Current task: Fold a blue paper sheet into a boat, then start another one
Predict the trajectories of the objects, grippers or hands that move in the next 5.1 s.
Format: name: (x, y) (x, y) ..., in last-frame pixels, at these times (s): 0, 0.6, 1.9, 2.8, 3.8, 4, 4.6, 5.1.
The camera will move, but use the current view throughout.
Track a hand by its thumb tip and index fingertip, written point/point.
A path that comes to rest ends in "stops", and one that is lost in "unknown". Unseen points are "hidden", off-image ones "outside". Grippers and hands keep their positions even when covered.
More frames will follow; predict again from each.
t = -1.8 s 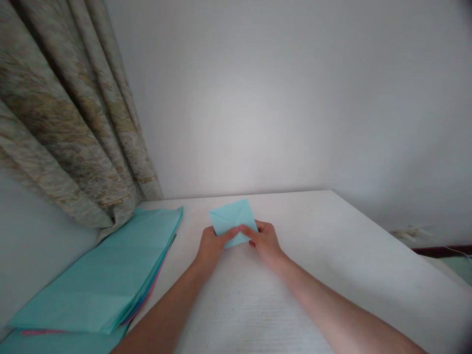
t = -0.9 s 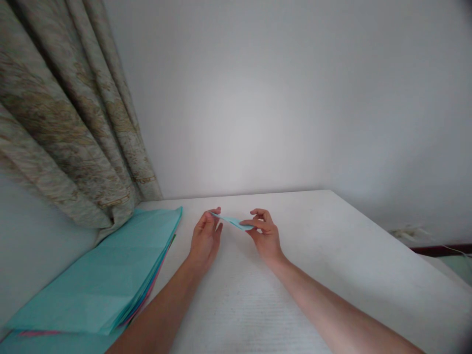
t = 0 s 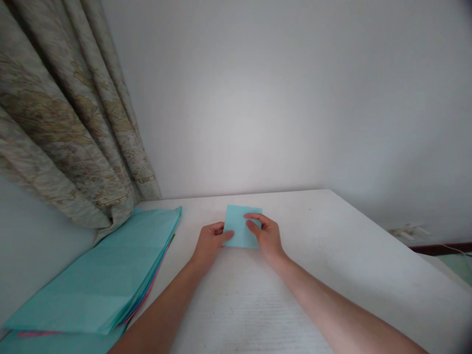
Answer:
folded light blue paper: (242, 226) (236, 226) (232, 234) (235, 228) (231, 223) stops
left hand: (237, 232)/(238, 227) (235, 234)/(239, 231) (241, 241)/(245, 234) (236, 223)/(242, 238) (238, 224)/(240, 238) (237, 225)/(240, 239) (239, 227)/(242, 234) (241, 229)/(241, 239)
right hand: (247, 221)/(244, 218) (242, 225)/(236, 233) (245, 230)/(248, 212) (241, 222)/(243, 230) (239, 226)/(240, 237) (239, 227)/(241, 238) (241, 226)/(245, 236) (242, 225)/(245, 235)

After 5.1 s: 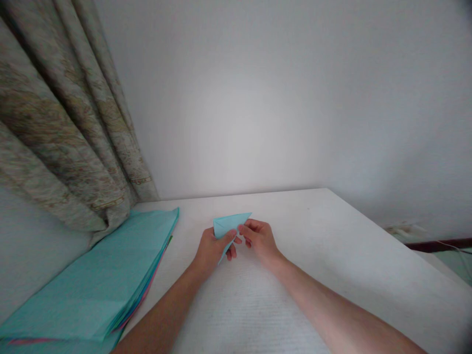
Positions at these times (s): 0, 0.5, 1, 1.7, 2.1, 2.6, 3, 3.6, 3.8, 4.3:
folded light blue paper: (227, 226) (226, 227) (226, 227) (232, 231) (227, 236) stops
left hand: (239, 230)/(239, 240) (237, 230)/(238, 240) (233, 226)/(237, 240) (236, 228)/(237, 228) (231, 224)/(233, 222) stops
right hand: (239, 226)/(242, 235) (236, 231)/(241, 239) (238, 230)/(242, 237) (243, 220)/(242, 230) (247, 216)/(243, 228) (250, 217)/(240, 221) (249, 218)/(238, 222) (251, 219)/(242, 225) (248, 220)/(241, 226) (246, 219)/(239, 228)

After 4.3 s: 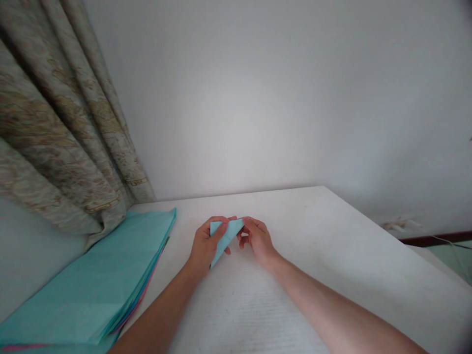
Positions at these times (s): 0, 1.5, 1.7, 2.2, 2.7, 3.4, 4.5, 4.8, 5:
left hand: (228, 223)/(229, 222) (228, 222)/(228, 222) (228, 222)/(228, 221) (225, 221)/(225, 218) (225, 221)/(225, 219) (230, 226)/(226, 221) (229, 227)/(228, 230) (231, 228)/(229, 233) (229, 227)/(228, 229)
right hand: (243, 218)/(236, 227) (245, 220)/(236, 230) (245, 220)/(236, 229) (232, 229)/(231, 234) (237, 221)/(240, 231) (243, 217)/(243, 231) (239, 220)/(242, 233) (243, 216)/(247, 230) (238, 221)/(242, 232)

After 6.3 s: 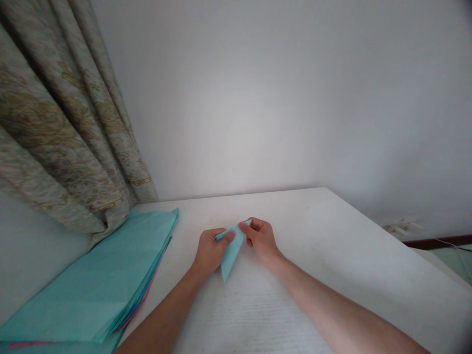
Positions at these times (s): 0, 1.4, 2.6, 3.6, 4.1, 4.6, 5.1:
left hand: (237, 231)/(230, 246) (229, 227)/(233, 234) (230, 226)/(231, 232) (240, 237)/(234, 246) (240, 236)/(234, 246) (236, 231)/(229, 247) (228, 224)/(226, 239)
right hand: (240, 222)/(246, 232) (248, 217)/(246, 221) (235, 232)/(241, 239) (246, 217)/(246, 225) (235, 229)/(239, 234) (245, 218)/(247, 230) (235, 231)/(241, 240)

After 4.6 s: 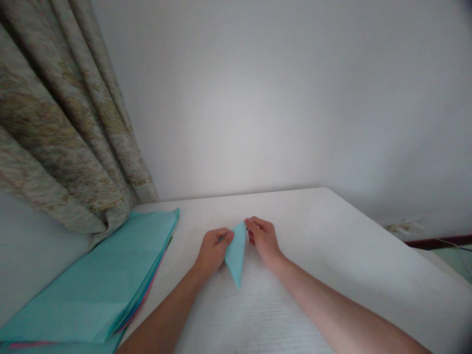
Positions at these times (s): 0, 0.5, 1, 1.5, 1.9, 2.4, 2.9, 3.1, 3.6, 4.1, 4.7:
folded light blue paper: (235, 250) (230, 240) (227, 232) (228, 233) (223, 227) (223, 214) (228, 218) (231, 221) (233, 226) (230, 221) (230, 213)
left hand: (236, 231)/(230, 247) (228, 224)/(227, 239) (223, 219)/(222, 235) (222, 220)/(222, 235) (216, 218)/(217, 230) (222, 217)/(222, 225) (233, 227)/(231, 250) (234, 230)/(228, 248) (236, 233)/(233, 249) (233, 229)/(226, 246) (235, 229)/(227, 245)
right hand: (245, 218)/(247, 231) (235, 231)/(241, 240) (235, 230)/(243, 244) (234, 233)/(242, 243) (232, 242)/(239, 248) (232, 241)/(237, 248) (232, 245)/(237, 255) (233, 241)/(243, 250) (240, 227)/(248, 239) (234, 234)/(244, 244) (232, 238)/(241, 245)

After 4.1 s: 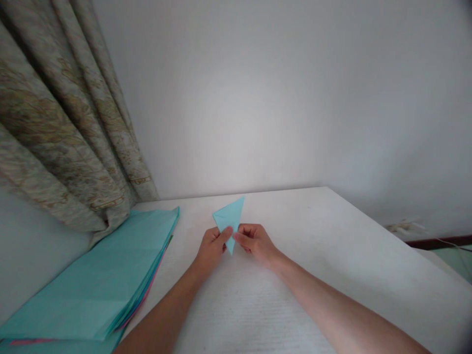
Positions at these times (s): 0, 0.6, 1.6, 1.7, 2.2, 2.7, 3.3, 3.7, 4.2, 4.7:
right hand: (234, 233)/(244, 243) (232, 237)/(241, 244) (235, 235)/(243, 242) (233, 240)/(240, 246) (241, 227)/(248, 233) (237, 229)/(247, 237) (239, 227)/(248, 235) (235, 234)/(245, 239) (230, 243)/(238, 248) (225, 254)/(234, 256)

